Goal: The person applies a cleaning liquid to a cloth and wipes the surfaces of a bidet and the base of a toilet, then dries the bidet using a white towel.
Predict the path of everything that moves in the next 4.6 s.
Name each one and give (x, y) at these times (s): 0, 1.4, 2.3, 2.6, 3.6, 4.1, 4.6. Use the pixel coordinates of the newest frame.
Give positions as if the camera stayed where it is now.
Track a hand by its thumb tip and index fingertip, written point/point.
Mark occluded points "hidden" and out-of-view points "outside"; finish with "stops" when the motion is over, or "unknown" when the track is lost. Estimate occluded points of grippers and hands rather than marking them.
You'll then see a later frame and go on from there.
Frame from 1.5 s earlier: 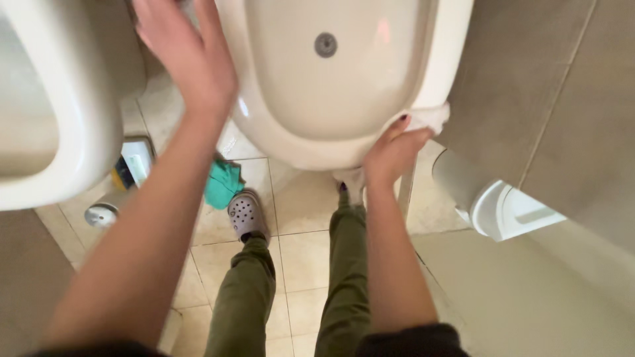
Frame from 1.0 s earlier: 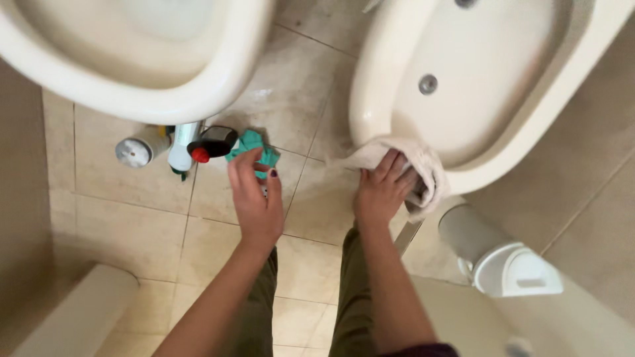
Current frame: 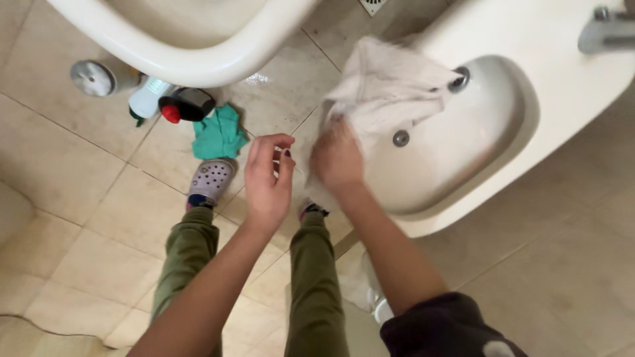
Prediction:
white towel: (382, 89) (377, 110) outside (502, 6) (499, 4) outside outside
left hand: (285, 155)/(290, 141) (322, 168)/(311, 149) (343, 108)/(344, 101) (341, 101)/(342, 99) (378, 86)/(380, 92) (451, 80)/(440, 37) (458, 66)/(456, 26)
right hand: (318, 147)/(325, 136) (344, 139)/(383, 129) outside outside outside (525, 1)/outside unknown

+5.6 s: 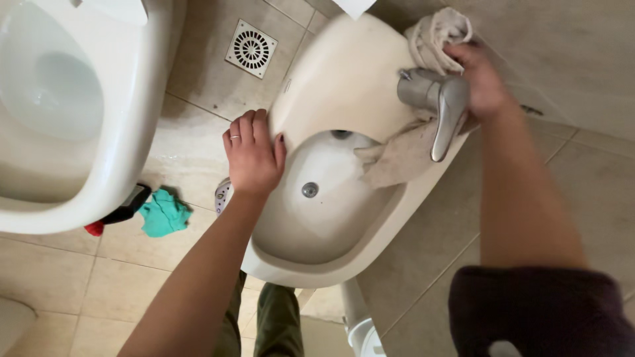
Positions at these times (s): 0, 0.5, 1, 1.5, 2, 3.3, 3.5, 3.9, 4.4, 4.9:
white towel: (432, 50) (316, 46) (298, 110) (131, 283) (278, 314) (360, 201) (353, 209) (383, 155) (402, 173) (413, 173)
left hand: (281, 138)/(262, 111) (275, 142)/(255, 116) (194, 165)/(190, 155) (42, 244)/(49, 238) (259, 259)/(259, 246) (336, 201)/(337, 190) (348, 198)/(349, 189) (348, 195)/(343, 180) (322, 220)/(342, 191) (303, 232)/(322, 199)
right hand: (451, 54)/(439, 39) (335, 35)/(329, 20) (217, 154)/(216, 144) (186, 305)/(196, 295) (285, 313)/(286, 306) (328, 205)/(336, 191) (324, 193)/(346, 201) (398, 150)/(401, 130) (378, 172)/(385, 154) (380, 162)/(390, 143)

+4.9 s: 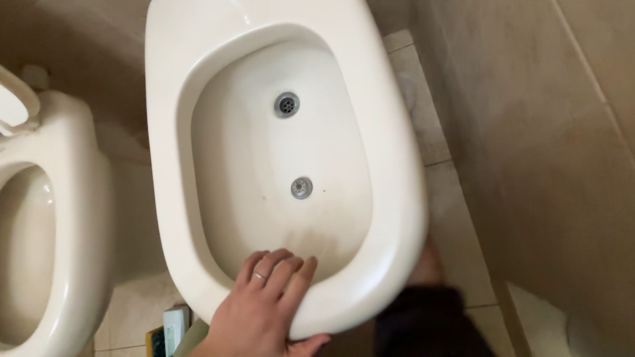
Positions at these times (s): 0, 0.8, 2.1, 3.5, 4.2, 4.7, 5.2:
white towel: (417, 107) (370, 244) (245, 271) (175, 192) (190, 243) (178, 211) (180, 188)
left hand: (327, 335)/(306, 259) (320, 238)/(330, 187) (245, 260)/(234, 237) (133, 158)/(144, 163) (129, 186)/(122, 181) (126, 173)/(127, 167) (161, 165)/(165, 140)
right hand: (351, 147)/(353, 121) (352, 240)/(353, 211) (130, 286)/(108, 248) (98, 292)/(108, 240) (109, 291)/(126, 243) (81, 294)/(93, 245) (62, 291)/(66, 239)

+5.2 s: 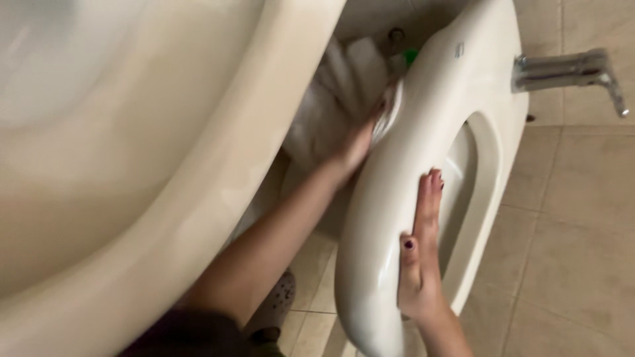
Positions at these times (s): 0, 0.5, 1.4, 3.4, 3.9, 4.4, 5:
white towel: (339, 99) (392, 302) (471, 285) (454, 310) (431, 297) (462, 240) (566, 154)
left hand: (384, 100)/(399, 89) (425, 329)/(429, 268) (455, 302)/(510, 255) outside/(485, 337) (469, 263)/(479, 214) (464, 238)/(503, 195) (574, 158)/(614, 137)
right hand: (411, 234)/(430, 177) (434, 272)/(481, 235) (526, 326)/(539, 317) unknown

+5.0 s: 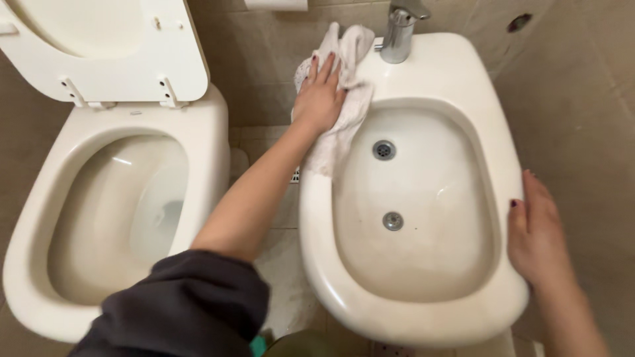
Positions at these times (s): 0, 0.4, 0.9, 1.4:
white towel: (337, 99) (322, 181) (340, 80) (332, 85)
left hand: (341, 95)/(335, 62) (324, 172)/(318, 128) (342, 53)/(330, 24) (335, 90)/(318, 55)

